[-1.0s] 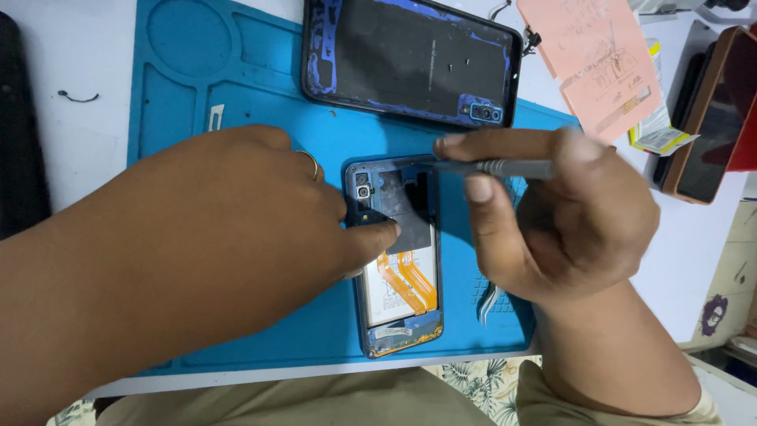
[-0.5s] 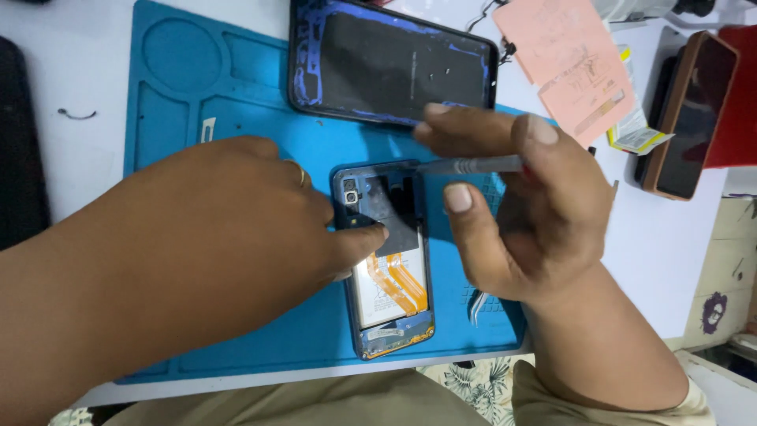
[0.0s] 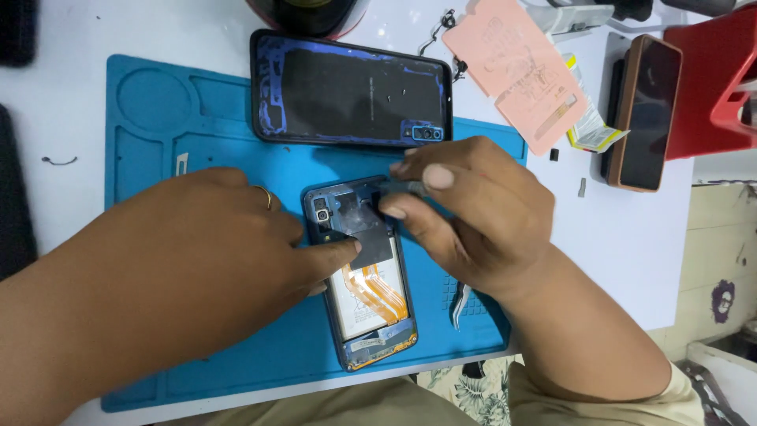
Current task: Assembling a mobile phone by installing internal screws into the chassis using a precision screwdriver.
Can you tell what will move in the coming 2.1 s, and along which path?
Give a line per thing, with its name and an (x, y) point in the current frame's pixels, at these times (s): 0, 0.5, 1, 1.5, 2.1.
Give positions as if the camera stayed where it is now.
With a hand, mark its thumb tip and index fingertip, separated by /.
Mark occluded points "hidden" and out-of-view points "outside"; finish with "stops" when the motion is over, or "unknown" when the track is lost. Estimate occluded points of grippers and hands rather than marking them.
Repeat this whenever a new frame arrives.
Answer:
silver precision screwdriver with red cap: (414, 187) (417, 185) (418, 187) (424, 182) (527, 63)
left hand: (276, 277)/(311, 266) (303, 292)/(327, 262) (310, 286)/(324, 261) (306, 292)/(340, 254) (301, 290)/(345, 249)
right hand: (392, 205)/(429, 172) (408, 203)/(425, 162) (403, 207)/(421, 173) (388, 207)/(413, 179) (493, 61)/(578, 23)

